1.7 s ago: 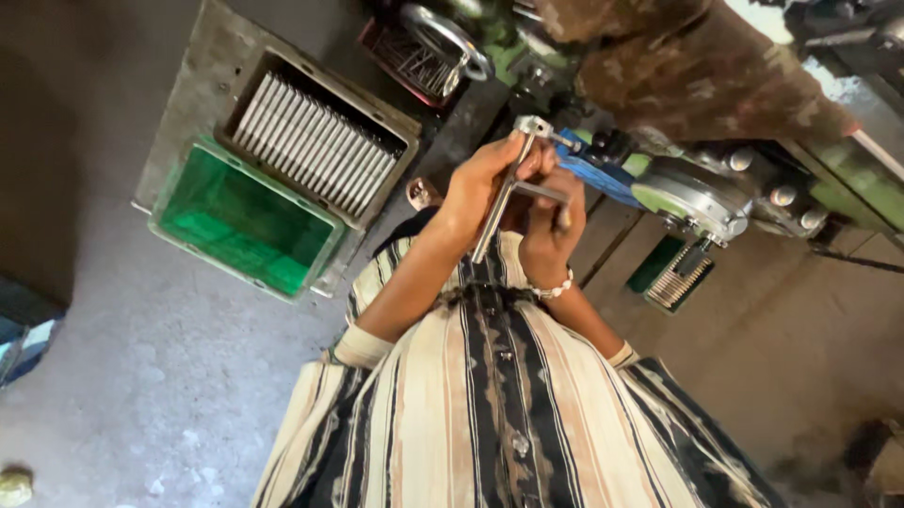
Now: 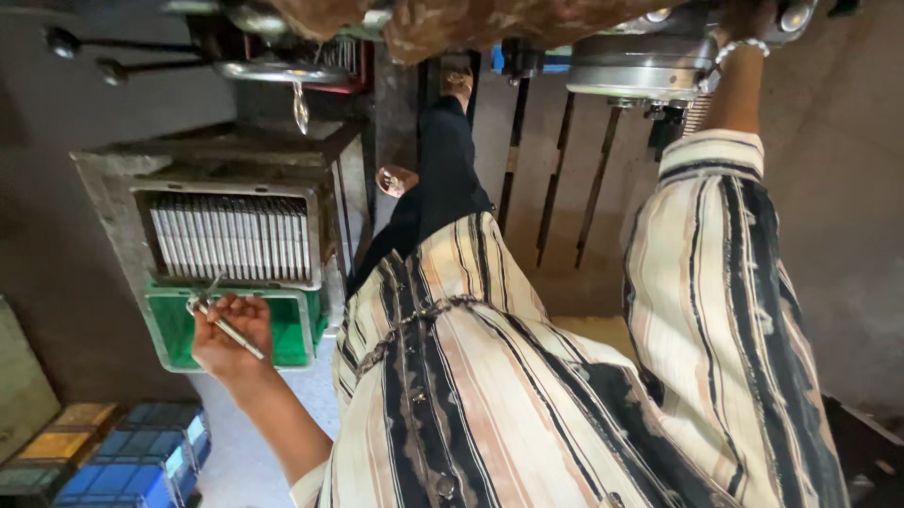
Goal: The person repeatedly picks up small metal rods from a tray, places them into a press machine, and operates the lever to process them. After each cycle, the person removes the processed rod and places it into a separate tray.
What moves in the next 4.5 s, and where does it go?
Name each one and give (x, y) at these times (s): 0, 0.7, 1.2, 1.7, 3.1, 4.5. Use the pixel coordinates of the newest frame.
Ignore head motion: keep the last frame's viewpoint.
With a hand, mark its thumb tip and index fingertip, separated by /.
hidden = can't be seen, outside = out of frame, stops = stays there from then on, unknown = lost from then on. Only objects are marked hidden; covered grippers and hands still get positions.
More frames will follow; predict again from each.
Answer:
steel rod: (230, 332) (300, 184) (326, 247) (372, 219) (366, 155) outside
ring clamp with bent screw: (198, 303) (243, 100) (296, 164) (304, 119) (335, 10) hidden
flat steel snap gauge: hidden (437, 153) (474, 197) (515, 168) (599, 114) (771, 50)
left hand: (193, 312)/(213, 318) (234, 128)/(277, 153) (230, 237)/(372, 192) (320, 193)/(387, 104) (286, 49)/(398, 78) outside
right hand: outside (409, 188)/(394, 189) (409, 235)/(411, 234) (485, 217)/(474, 213) (591, 160)/(606, 156) outside

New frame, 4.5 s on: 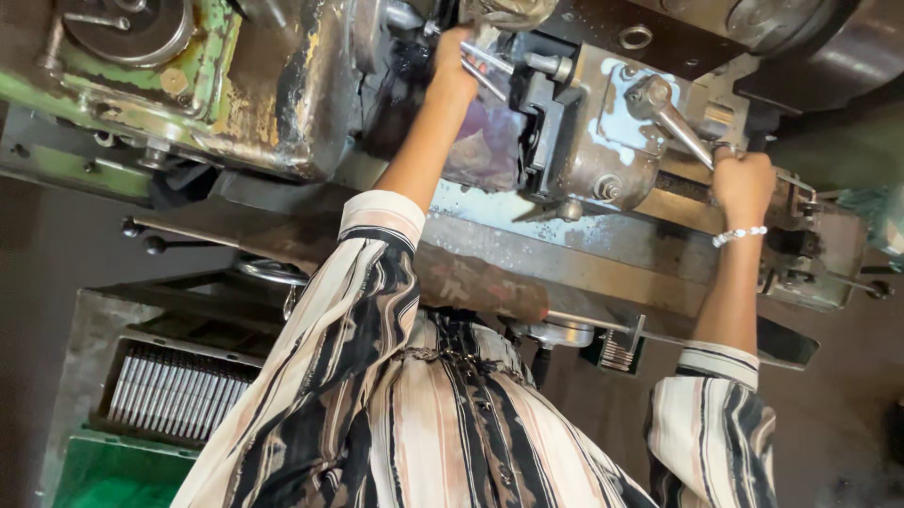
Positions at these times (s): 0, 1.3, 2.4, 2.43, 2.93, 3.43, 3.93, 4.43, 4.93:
steel rod: (484, 80) (489, 44) hidden hidden hidden hidden hidden hidden hidden
steel rod: (484, 56) (464, 61) (465, 214) (467, 221) (476, 311) (448, 292) (421, 323) (444, 313) (253, 280)
ring clamp with bent screw: hidden (410, 61) (462, 149) (466, 157) (492, 255) (438, 237) (428, 283) (451, 294) (245, 262)
flat steel snap gauge: (637, 333) (637, 333) (632, 299) (619, 298) (493, 316) (470, 361) (439, 359) (444, 348) (662, 304)
tailstock lever with black knob: (685, 134) (690, 125) (690, 187) stops
left hand: (472, 19)/(475, 26) (448, 20)/(440, 24) (449, 168)/(485, 170) (451, 178)/(489, 179) (468, 308)/(506, 267) (435, 283)/(461, 262) (417, 301)/(442, 283) (436, 304)/(450, 282) (296, 281)/(258, 250)
right hand: (730, 143)/(736, 166) (736, 137)/(741, 152) (632, 316)/(620, 312) (611, 316)/(605, 311) (491, 335)/(491, 325) (472, 368)/(459, 368) (427, 338)/(423, 330) (430, 330)/(420, 321) (650, 303)/(652, 309)

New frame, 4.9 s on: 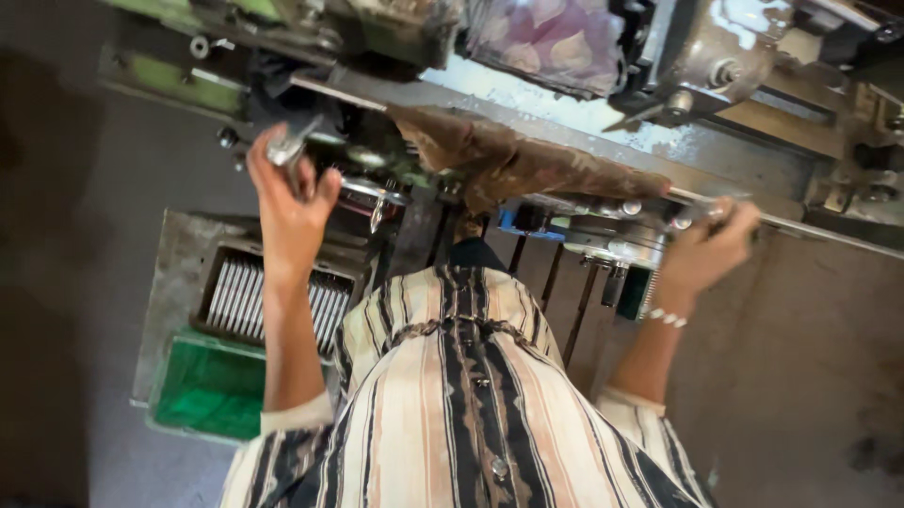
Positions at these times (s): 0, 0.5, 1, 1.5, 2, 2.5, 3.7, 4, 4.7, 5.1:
steel rod: (291, 169) (315, 252) (351, 300) (388, 269) (391, 286) (395, 295) hidden hidden hidden hidden
ring clamp with bent screw: (282, 150) (314, 246) (351, 296) (394, 265) (424, 277) (439, 291) (564, 370) (549, 328) (728, 218) (682, 245)
flat steel snap gauge: (718, 209) (741, 166) stops
left hand: (335, 173)/(294, 137) (336, 228)/(336, 252) (373, 271)/(368, 293) (411, 248)/(401, 275) (434, 267)/(418, 277) (435, 283)/(427, 292) (391, 229)/(387, 227) unknown
right hand: (707, 205)/(708, 211) (699, 206)/(697, 203) (591, 177)/(596, 181) (441, 246)/(432, 256) (454, 257)/(450, 264) (450, 282)/(460, 296) (580, 369)/(586, 368) (571, 333)/(576, 333) (744, 234)/(743, 244) (709, 251)/(704, 260)

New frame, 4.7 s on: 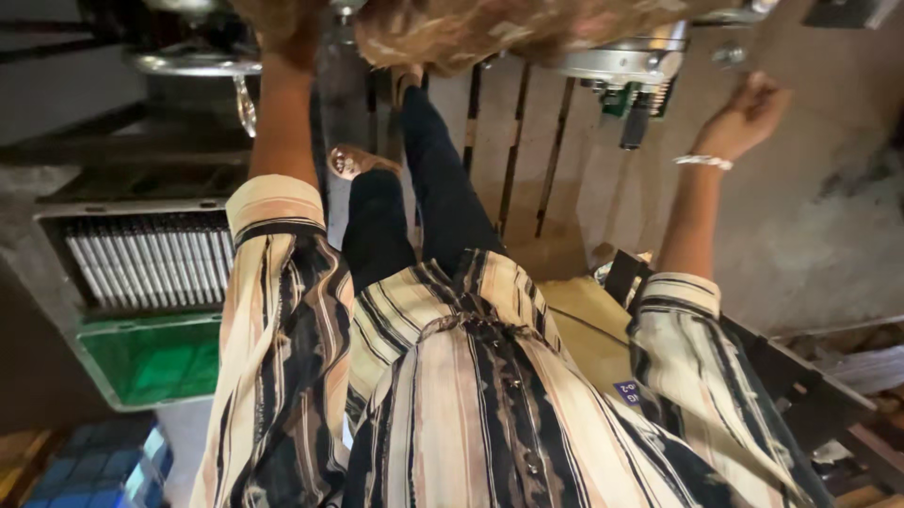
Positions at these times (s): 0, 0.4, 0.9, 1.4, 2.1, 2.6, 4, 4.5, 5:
steel rod: hidden hidden hidden (243, 212) (356, 146) (386, 200) hidden (470, 134) (490, 169)
ring clamp with bent screw: (729, 56) (662, 92) hidden hidden (433, 109) (406, 144) hidden (480, 70) (545, 96)
left hand: (305, 11)/outside outside (303, 35)/outside (248, 223)/(243, 200) (351, 123)/(373, 118) (377, 152)/(415, 147) (476, 301)/(512, 250) (565, 127)/(509, 84) (554, 106)/(536, 99)
right hand: (744, 81)/(737, 95) (693, 100)/(685, 112) (674, 31)/(672, 45) (663, 8)/(671, 13) (460, 119)/(465, 116) (454, 181)/(451, 187) (471, 207)/(454, 224) (656, 183)/(686, 156) (632, 188)/(665, 169)

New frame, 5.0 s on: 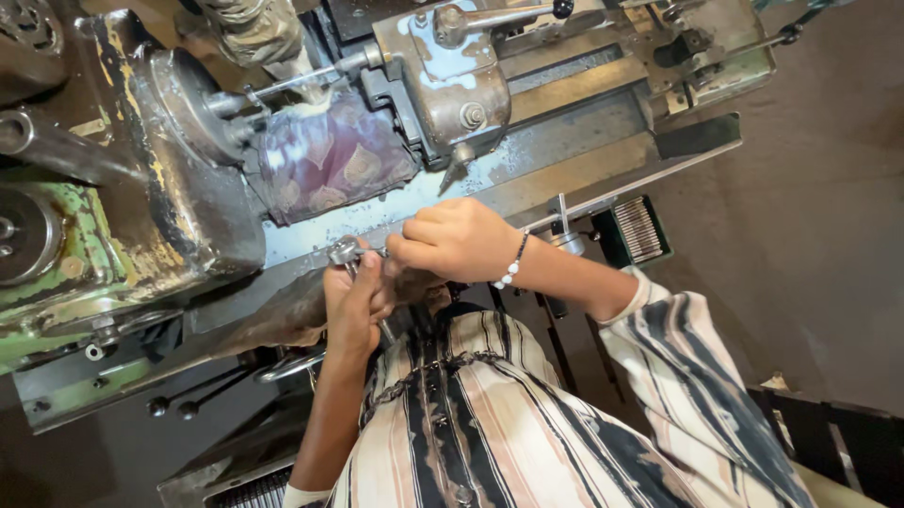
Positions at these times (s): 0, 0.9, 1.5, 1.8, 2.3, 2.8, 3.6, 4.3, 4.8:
steel rod: (294, 80) (294, 80) (294, 80) (283, 95) (307, 105) (284, 121) (287, 118) (274, 153) (291, 286)
steel rod: (367, 294) (373, 247) (366, 207) (320, 123) (296, 112) (271, 100) (277, 98) (268, 100) hidden
ring clamp with bent screw: (251, 95) (251, 95) (251, 95) (251, 95) (257, 119) (245, 140) (248, 147) (229, 154) (252, 231)
ring clamp with bent screw: (345, 253) (359, 230) (348, 154) (316, 142) (271, 126) (236, 113) (237, 119) (227, 120) hidden
flat steel snap gauge: (562, 214) (562, 214) (562, 214) (562, 214) (562, 214) (562, 214) (562, 214) (554, 229) (424, 279)
tailstock lever with black knob: (508, 17) (508, 17) (508, 17) (492, 24) (502, 12) (497, 20) (492, 32) (493, 19) (493, 19)
left hand: (370, 252)/(372, 254) (408, 251)/(414, 253) (360, 155)/(364, 168) (284, 94)/(285, 91) (257, 92)/(260, 92) (243, 106)/(241, 106) (243, 109)/(248, 105) (234, 134)/(240, 131) (240, 276)/(275, 238)
right hand: (407, 259)/(400, 244) (391, 267)/(457, 246) (522, 99)/(528, 109) (511, 34)/(542, 6) (545, 16)/(558, 8) (544, 19)/(550, 10) (530, 36)/(547, 24) (551, 207)/(557, 204) (418, 287)/(413, 282)

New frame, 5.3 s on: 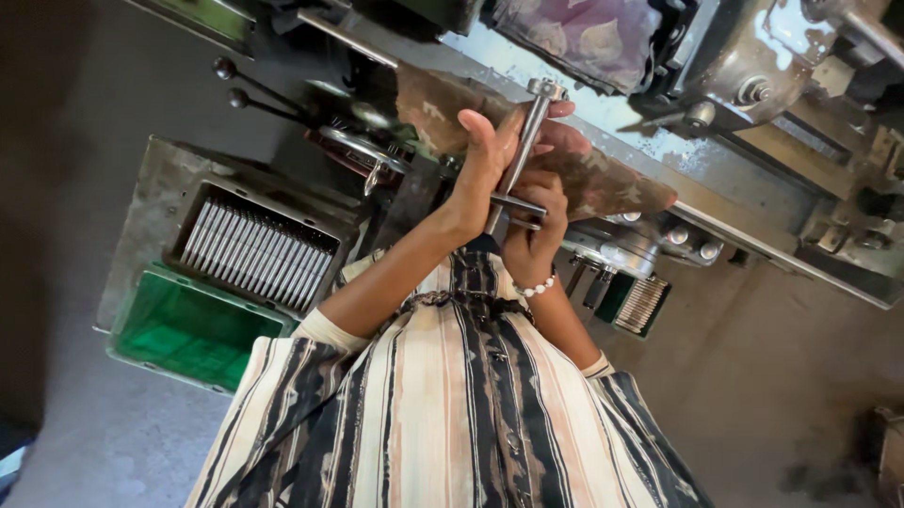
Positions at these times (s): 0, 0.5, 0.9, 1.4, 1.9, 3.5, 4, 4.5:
steel rod: (517, 159) (518, 182) (511, 184) (408, 165) (473, 216) (500, 184) (345, 196) (326, 262)
ring clamp with bent screw: (547, 89) (496, 128) (486, 131) (392, 125) (480, 183) (477, 128) (337, 158) (326, 253)
flat steel snap gauge: (518, 206) (557, 199) (551, 197) (604, 209) (522, 228) (535, 196) (691, 202) (788, 221)
left hand: (474, 114)/(569, 110) (530, 178)/(533, 149) (525, 179)/(524, 155) (403, 95)/(458, 128) (489, 162)/(525, 166) (510, 172)/(513, 149) (363, 147)/(369, 174) (354, 230)/(342, 247)
right hand: (521, 201)/(525, 193) (555, 207)/(548, 197) (545, 207)/(538, 196) (589, 192)/(590, 190) (520, 214)/(521, 206) (526, 200)/(525, 198) (687, 206)/(688, 185) (793, 215)/(805, 212)

